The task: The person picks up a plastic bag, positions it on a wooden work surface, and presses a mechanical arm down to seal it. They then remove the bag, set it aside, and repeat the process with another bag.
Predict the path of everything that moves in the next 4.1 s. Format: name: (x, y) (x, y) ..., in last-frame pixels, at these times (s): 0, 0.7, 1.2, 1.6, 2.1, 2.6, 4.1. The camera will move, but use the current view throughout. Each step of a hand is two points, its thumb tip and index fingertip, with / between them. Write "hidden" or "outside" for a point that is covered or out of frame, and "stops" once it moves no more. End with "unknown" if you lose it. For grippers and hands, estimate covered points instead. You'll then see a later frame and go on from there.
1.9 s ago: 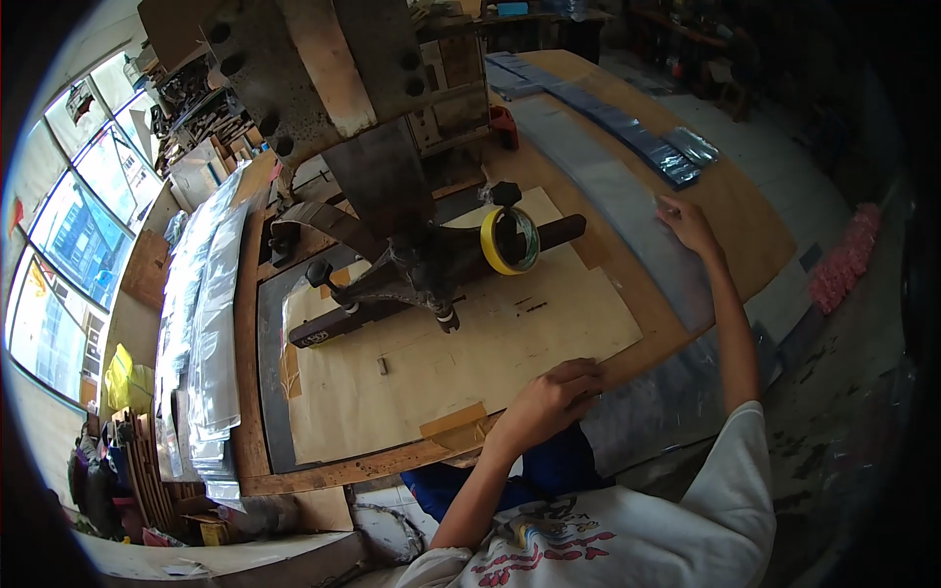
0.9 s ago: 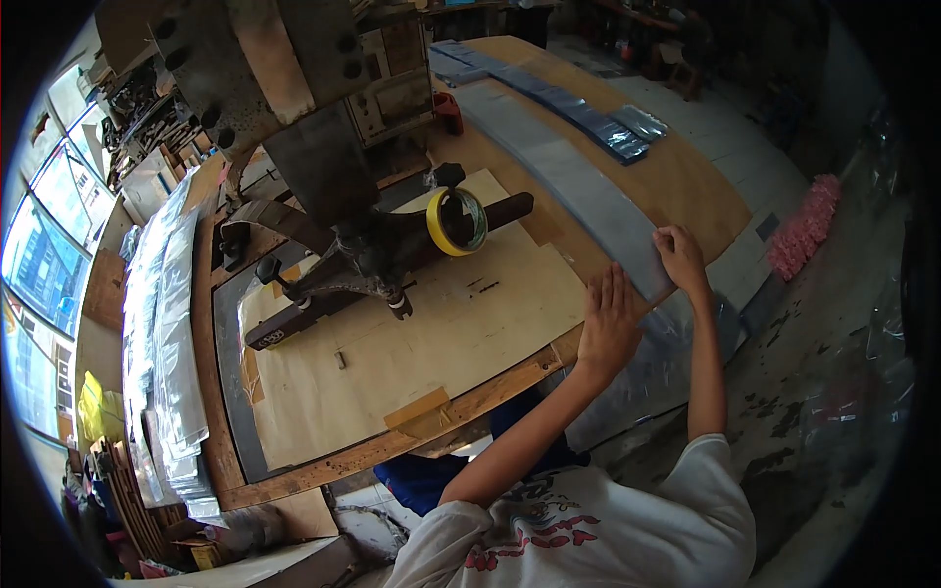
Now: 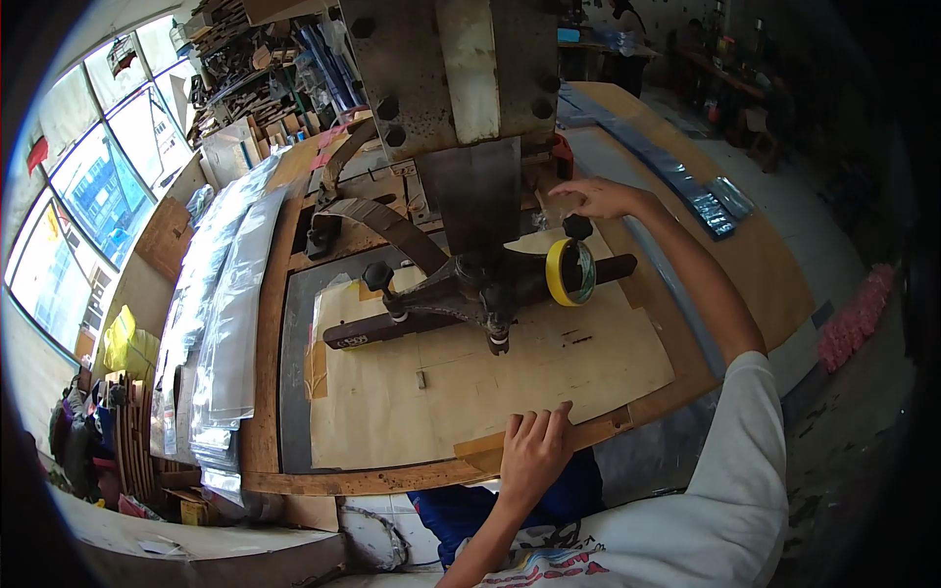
long clear plastic bag: (240, 301) (240, 301) (240, 301) (240, 301) (237, 302) (237, 285) (377, 418)
left hand: (562, 420)/(567, 406) (567, 421)/(572, 410) (567, 419)/(569, 412) (343, 447)/(332, 445) (229, 398)/(221, 385) (209, 370)/(195, 362) (388, 519)/(436, 484)
right hand: (571, 214)/(556, 199) (583, 13)/outside outside (704, 287)/(696, 281) (652, 370)/(652, 362) (651, 372)/(652, 364) (533, 513)/(512, 513)

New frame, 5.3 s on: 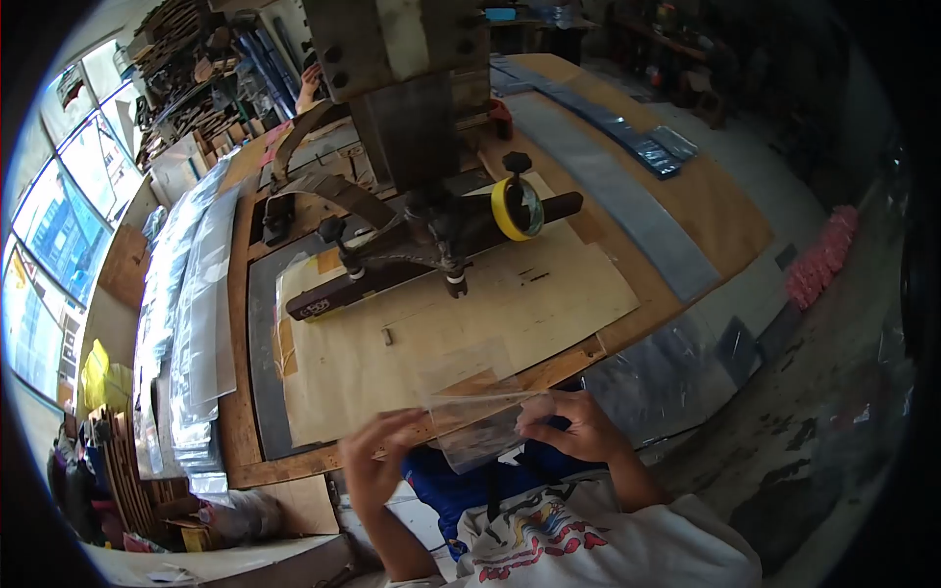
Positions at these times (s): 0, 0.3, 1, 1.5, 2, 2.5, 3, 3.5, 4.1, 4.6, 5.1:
long clear plastic bag: (470, 390) (489, 347) (470, 354) (456, 331) (431, 336) (433, 328) (428, 330) (432, 324) (425, 336) stops
left hand: (393, 428)/(395, 410) (236, 377)/(211, 359) (468, 417)/(462, 363) (467, 381)/(446, 324) (451, 379)/(447, 341) (445, 364)/(433, 320) (442, 359)/(425, 316) (443, 360)/(424, 313) (436, 361)/(421, 313) (428, 354)/(425, 320) (428, 356)/(425, 323)
right hand: (524, 440)/(522, 426) (514, 397)/(516, 389) (496, 370)/(506, 329) (484, 393)/(473, 352) (489, 401)/(475, 354) (483, 374)/(476, 324) (477, 372)/(468, 326) (477, 378)/(463, 333) (460, 348)/(449, 307) (463, 381)/(451, 344) (542, 350)/(528, 302)

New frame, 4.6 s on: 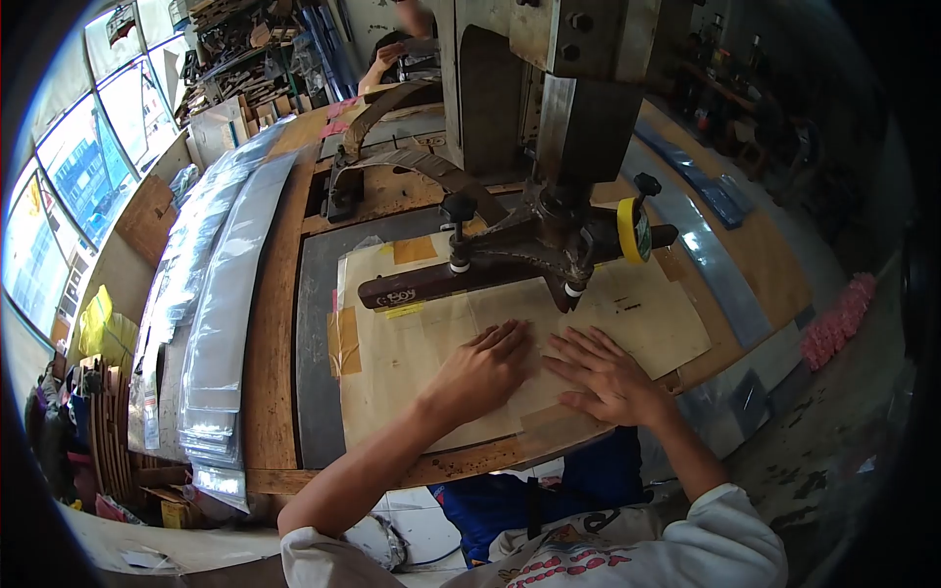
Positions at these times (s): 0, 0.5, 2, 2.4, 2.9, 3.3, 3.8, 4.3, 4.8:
long clear plastic bag: (540, 357) (540, 359) (543, 358) (546, 356) (546, 355) (549, 361) (543, 350) (530, 350) (525, 343)
left hand: (525, 370)/(525, 333) (523, 373)/(523, 337) (519, 375)/(534, 349) (516, 373)/(532, 347) (515, 372)/(532, 348) (517, 371)/(535, 346) (550, 394)/(529, 346) (547, 384)/(516, 334) (530, 360)/(498, 315)
right hand: (561, 403)/(549, 363) (737, 375)/(735, 331) (837, 324)/(845, 287) (840, 324)/(848, 290) (837, 307)/(843, 282) (828, 293)/(833, 269) (582, 407)/(552, 369) (564, 404)/(536, 354) (560, 391)/(538, 350)

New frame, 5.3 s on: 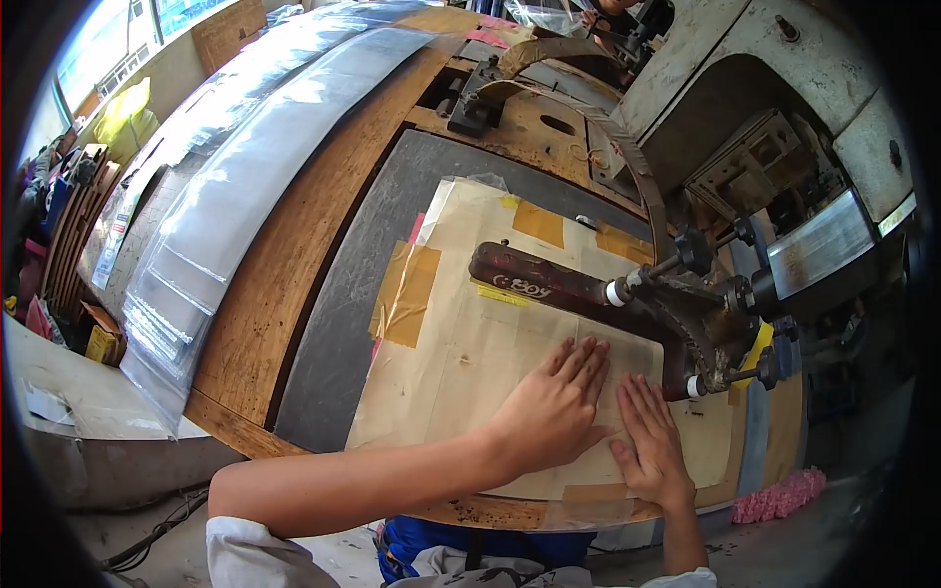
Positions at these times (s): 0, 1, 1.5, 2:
long clear plastic bag: (615, 400) (614, 396) (614, 401) (600, 424)
left hand: (613, 423)/(598, 364) (600, 405)/(592, 351) (581, 393)/(590, 354) (541, 370)/(556, 351)
right hand: (611, 442)/(619, 389) (616, 444)/(624, 402) (609, 441)/(624, 393) (603, 463)/(615, 413)

